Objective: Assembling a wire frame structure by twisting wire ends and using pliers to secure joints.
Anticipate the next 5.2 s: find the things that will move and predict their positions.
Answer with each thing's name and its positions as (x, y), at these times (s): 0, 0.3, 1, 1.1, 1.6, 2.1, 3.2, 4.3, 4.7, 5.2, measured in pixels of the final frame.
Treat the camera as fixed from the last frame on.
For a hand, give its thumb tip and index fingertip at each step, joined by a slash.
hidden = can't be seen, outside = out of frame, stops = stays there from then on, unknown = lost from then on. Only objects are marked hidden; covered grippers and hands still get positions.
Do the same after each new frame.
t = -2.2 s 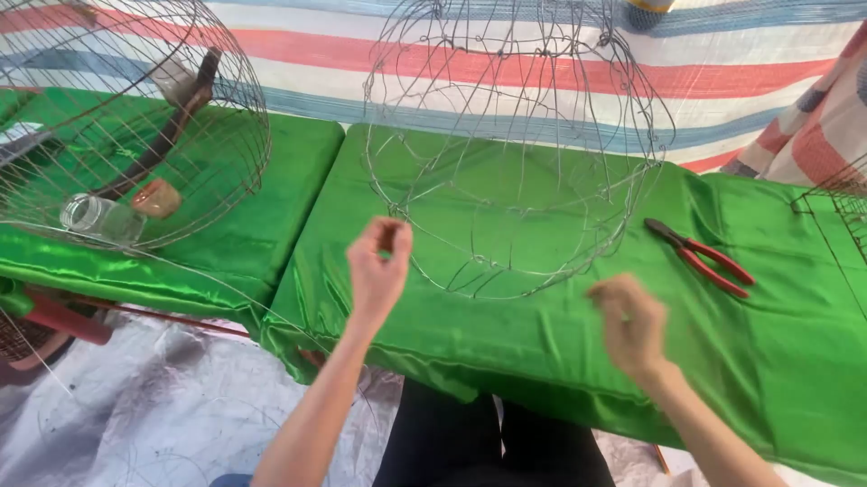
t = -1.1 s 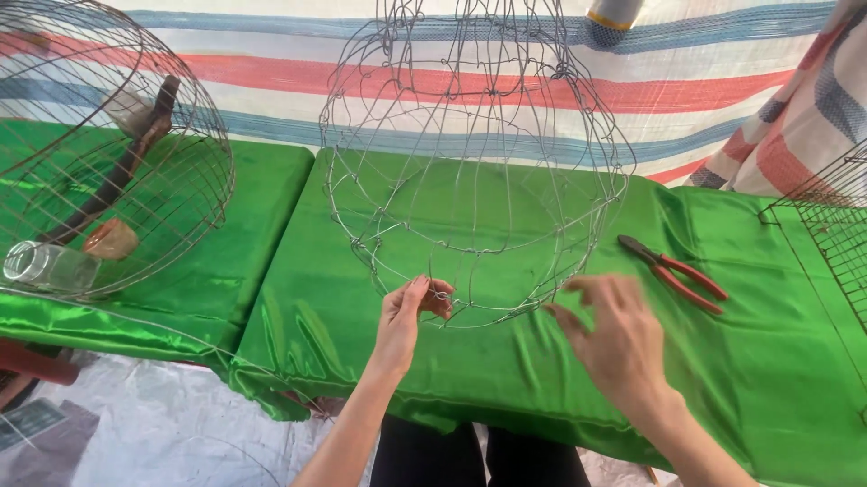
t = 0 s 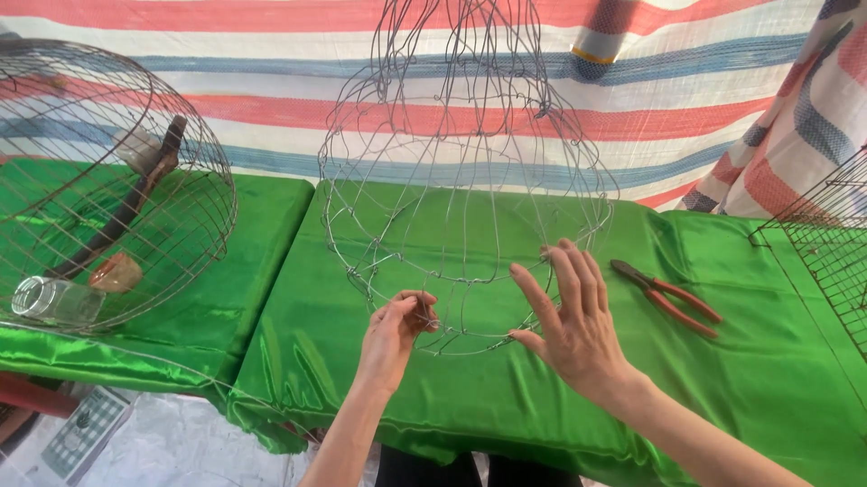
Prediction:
silver wire cage frame: (465, 183) (469, 180) (473, 163) (472, 164) (453, 171) (459, 182) (446, 169) (483, 198) (524, 191) (527, 201)
left hand: (412, 302)/(433, 303) (416, 306)/(438, 311) (418, 158)/(382, 93) (416, 170)/(382, 104) (357, 147)/(372, 90) (391, 153)/(362, 90) (325, 49)/(329, 37) (563, 82)/(534, 112) (465, 41)/(484, 51) (362, 223)/(389, 229)
right hand: (513, 328)/(514, 267) (509, 337)/(523, 269) (509, 329)/(526, 263) (510, 327)/(528, 262) (511, 314)/(524, 227) (601, 240)/(640, 187) (549, 54)/(551, 67) (585, 152)/(590, 141) (654, 216)/(645, 202) (676, 246)/(647, 231)

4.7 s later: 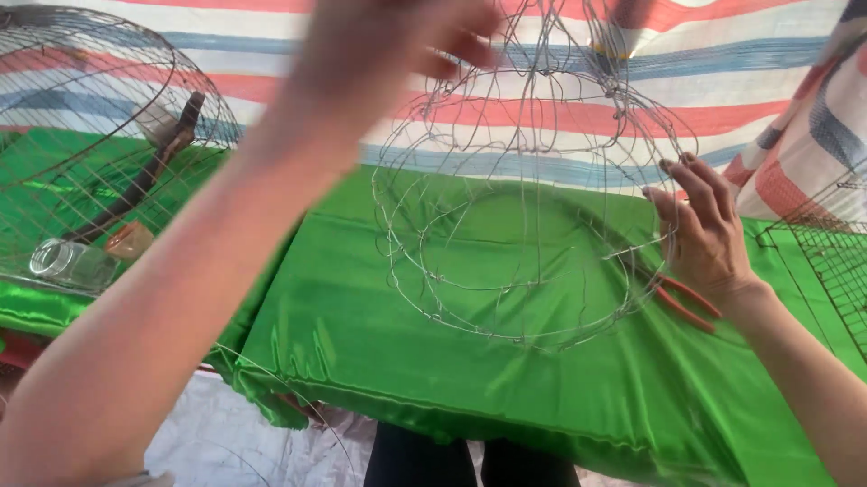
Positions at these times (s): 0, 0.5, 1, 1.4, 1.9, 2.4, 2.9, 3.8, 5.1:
silver wire cage frame: (531, 173) (534, 183) (542, 174) (561, 117) (484, 137) (476, 137) (479, 136) (494, 136) (496, 138)
left hand: (481, 1)/(499, 16) (370, 199)/(396, 208) (405, 225)/(413, 205) (392, 157)/(397, 135) (343, 174)/(358, 175) (330, 169)/(363, 178) (334, 164)/(364, 170) (345, 148)/(373, 158) (344, 167)/(368, 163)
right hand: (659, 202)/(651, 187) (679, 233)/(650, 215) (698, 175)/(692, 183) (781, 84)/(716, 119) (615, 130)/(602, 129) (612, 134)/(595, 137) (617, 136)/(601, 136) (633, 137)/(616, 138) (631, 140)/(613, 141)

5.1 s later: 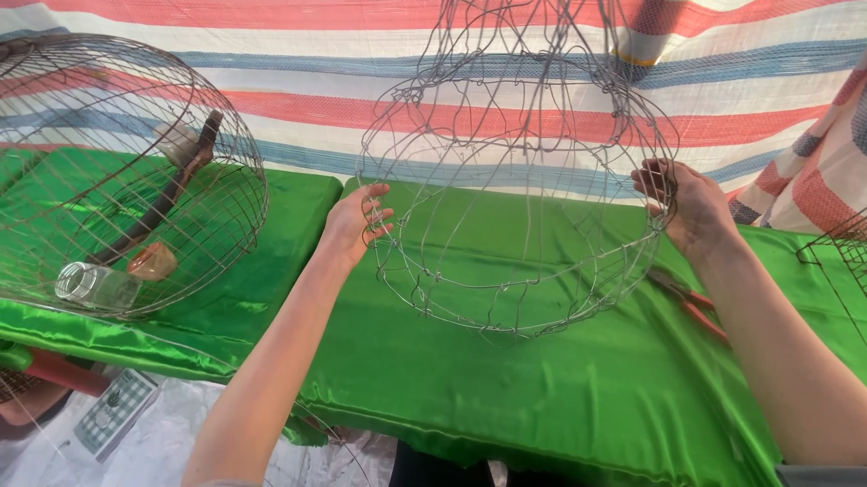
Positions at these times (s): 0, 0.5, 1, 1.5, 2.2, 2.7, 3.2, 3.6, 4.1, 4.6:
silver wire cage frame: (522, 162) (534, 156) (588, 144) (620, 139) (614, 130) (528, 142) (497, 112) (481, 117) (492, 137) (472, 166)
left hand: (365, 193)/(388, 189) (374, 212)/(397, 214) (404, 207)/(414, 193) (425, 219)/(419, 171) (421, 224)/(423, 204) (388, 231)/(397, 229) (349, 193)/(377, 195) (338, 139)/(394, 157) (346, 136)/(391, 149) (315, 157)/(343, 164)
right hand: (667, 164)/(648, 164) (670, 162)/(655, 165) (707, 170)/(699, 175) (726, 183)/(715, 183) (721, 188)/(713, 188) (679, 164)/(657, 170) (687, 135)/(670, 141) (654, 207)/(632, 213) (592, 246)/(572, 244) (526, 264)/(507, 258)

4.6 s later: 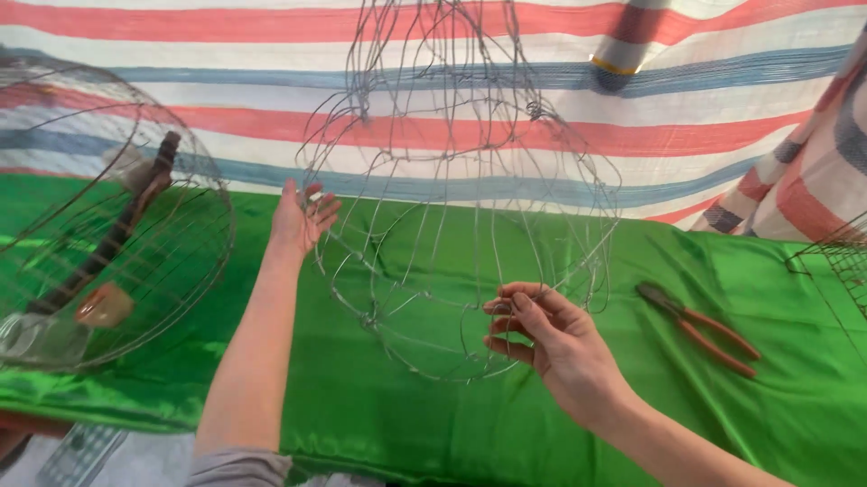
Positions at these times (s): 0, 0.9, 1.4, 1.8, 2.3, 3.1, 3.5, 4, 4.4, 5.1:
silver wire cage frame: (458, 189) (471, 210) (473, 202) (468, 198) (457, 201) (462, 197) stops
left hand: (289, 181)/(320, 186) (369, 204)/(323, 158) (357, 205)/(335, 158) (336, 179)/(322, 129) (336, 184)/(320, 135) (341, 196)/(318, 141) stops
right hand: (523, 303)/(503, 297) (616, 187)/(660, 137) (568, 179)/(599, 148) (585, 171)/(608, 144) (602, 202)/(579, 202) (632, 225)/(605, 226) (623, 233)/(586, 224) (622, 234)/(595, 221) (620, 235)/(598, 225) (616, 229)/(611, 200)

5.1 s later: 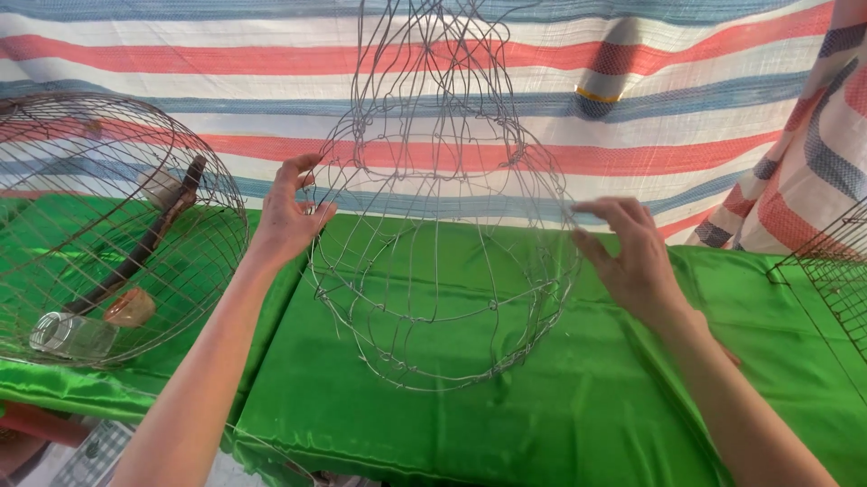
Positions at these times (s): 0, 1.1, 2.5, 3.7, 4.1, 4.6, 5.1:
silver wire cage frame: (442, 206) (438, 206) (441, 201) (398, 191) (384, 195) (382, 200) (377, 188)
left hand: (334, 207)/(319, 157) (323, 213)/(323, 152) (474, 383)/(461, 328) (343, 223)/(360, 204) (318, 211)/(340, 198) (323, 212)/(344, 199) (313, 187)/(336, 178)
right hand: (579, 232)/(574, 206) (559, 189)/(540, 158) (577, 275)/(573, 261) (528, 207)/(507, 202) (517, 217)/(503, 199) (477, 274)/(466, 254) (444, 266)/(441, 264)

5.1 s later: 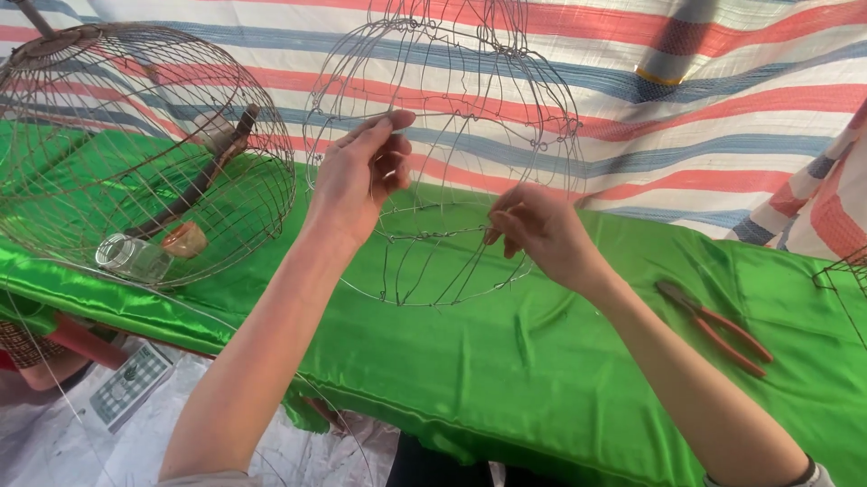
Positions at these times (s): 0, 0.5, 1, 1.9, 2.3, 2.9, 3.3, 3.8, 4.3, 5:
left hand: (384, 124)/(406, 117) (367, 218)/(369, 204) (447, 309)/(448, 282) (432, 304)/(436, 299) (421, 295)/(439, 299) (451, 303)/(451, 286) (448, 285)/(457, 281) (462, 278)/(466, 284) (468, 316)/(466, 287) (458, 283)/(467, 281)
right hand: (495, 218)/(492, 216) (496, 214)/(492, 211) (497, 208)/(489, 210) (498, 222)/(490, 222) (494, 231)/(485, 208) (498, 217)/(485, 186) (503, 215)/(489, 185) (499, 222)/(485, 190) (508, 210)/(501, 185) (701, 325)/(715, 321)

